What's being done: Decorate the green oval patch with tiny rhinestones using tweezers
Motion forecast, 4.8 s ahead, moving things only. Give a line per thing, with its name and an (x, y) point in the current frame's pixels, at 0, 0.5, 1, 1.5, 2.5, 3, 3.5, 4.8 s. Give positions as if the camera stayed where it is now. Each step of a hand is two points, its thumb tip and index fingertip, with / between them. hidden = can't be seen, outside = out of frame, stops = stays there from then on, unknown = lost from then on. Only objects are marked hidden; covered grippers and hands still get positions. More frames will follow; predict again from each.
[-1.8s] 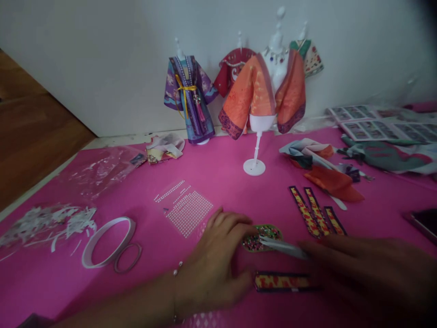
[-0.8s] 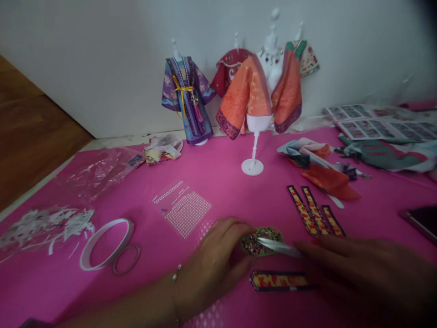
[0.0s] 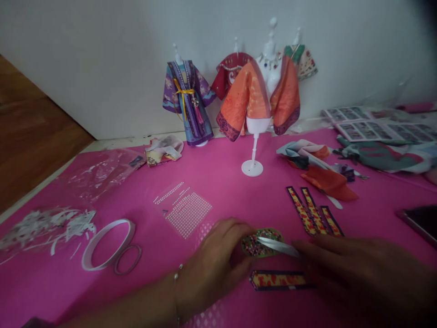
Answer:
red-handled scissors: (298, 252) (300, 258) (302, 269) (304, 280) (303, 281) (301, 265) (323, 250) (338, 295)
left hand: (252, 253)/(259, 237) (248, 250)/(257, 233) (247, 270)/(260, 233) (249, 273)/(262, 235) (245, 272)/(261, 236) (243, 271)/(261, 235) (242, 251)/(259, 236) (261, 309)/outside
right hand: (320, 256)/(293, 250) (324, 264)/(295, 256) unknown

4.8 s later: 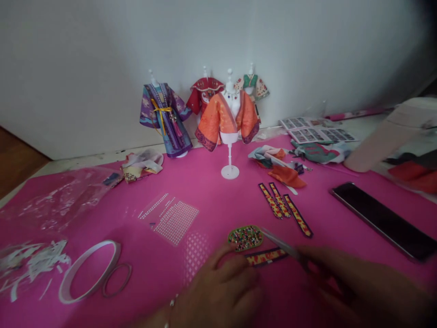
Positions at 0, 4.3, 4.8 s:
red-handled scissors: (300, 258) hidden (289, 289)
patterned fabric strip with dark border: (264, 258) (269, 266) (269, 266)
left hand: (250, 287)/(265, 298) (232, 247)/(239, 237) (240, 268)/(247, 241)

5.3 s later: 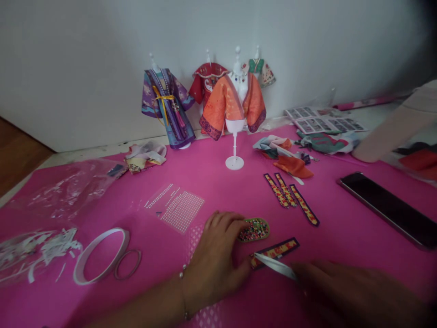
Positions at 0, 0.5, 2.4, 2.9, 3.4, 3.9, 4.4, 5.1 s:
red-handled scissors: (294, 274) (294, 275) hidden (296, 268) (300, 268) (305, 269) (308, 267) (309, 269)
green oval tray of rhinestones: (252, 230) (252, 230) (252, 230) (251, 229) (250, 229) (250, 228) (250, 226) (260, 236)
left hand: (245, 255)/(253, 231) (244, 254)/(254, 230) (243, 254)/(253, 230) (238, 241)/(250, 225) (239, 233)/(247, 228) (239, 234)/(246, 225) (240, 236)/(243, 220) (252, 246)/(253, 229)

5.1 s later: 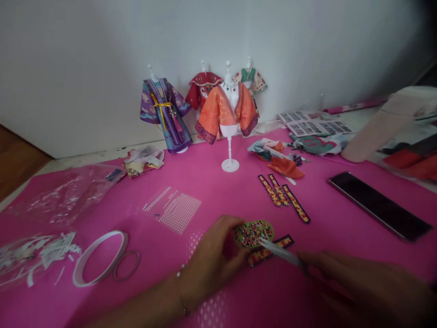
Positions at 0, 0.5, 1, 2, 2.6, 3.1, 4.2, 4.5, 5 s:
red-handled scissors: (300, 263) (300, 263) (299, 263) (299, 264) (300, 264) (297, 269) (292, 270) stops
green oval tray of rhinestones: (254, 234) (260, 243) (261, 244) (262, 245) (252, 233) (244, 227) stops
left hand: (247, 244)/(247, 227) (260, 255)/(257, 236) (256, 258)/(256, 238) (258, 256)/(256, 238) (251, 243)/(245, 226) (233, 234)/(241, 224) (244, 255)/(246, 223) stops
right hand: (323, 272)/(299, 266) (324, 278)/(299, 267) (323, 275)/(297, 267) (323, 274)/(297, 269) (323, 273)/(298, 267) (324, 277)/(295, 272) (314, 278)/(292, 275) stops

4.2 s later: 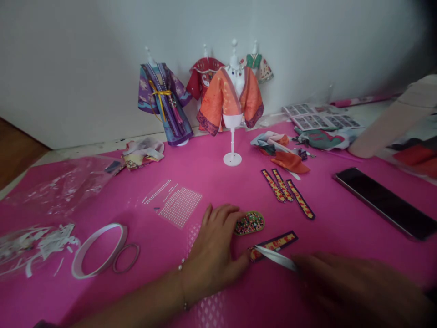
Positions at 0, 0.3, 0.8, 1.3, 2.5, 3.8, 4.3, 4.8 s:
red-handled scissors: (294, 266) (294, 266) (294, 267) (294, 266) hidden (303, 257) (306, 257) (307, 256)
left hand: (245, 250)/(248, 218) (244, 250)/(248, 218) (245, 250)/(249, 218) (245, 250)/(249, 218) (246, 251)/(249, 219) (244, 238)/(248, 221) (241, 238)/(241, 213) (238, 233)/(242, 213)

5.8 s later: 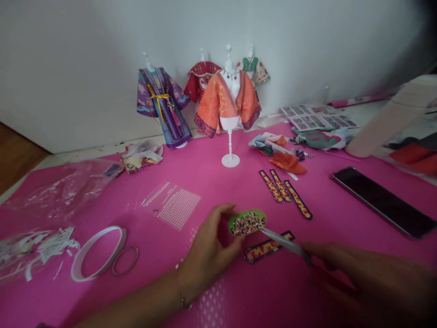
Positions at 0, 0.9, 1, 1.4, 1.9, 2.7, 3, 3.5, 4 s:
green oval tray of rhinestones: (247, 223) (248, 223) (250, 224) (251, 228) (253, 231) (260, 243) stops
left hand: (239, 235)/(236, 209) (236, 231)/(237, 211) (236, 232)/(238, 212) (240, 239)/(241, 213) (241, 241)/(245, 218) (250, 251)/(256, 230) stops

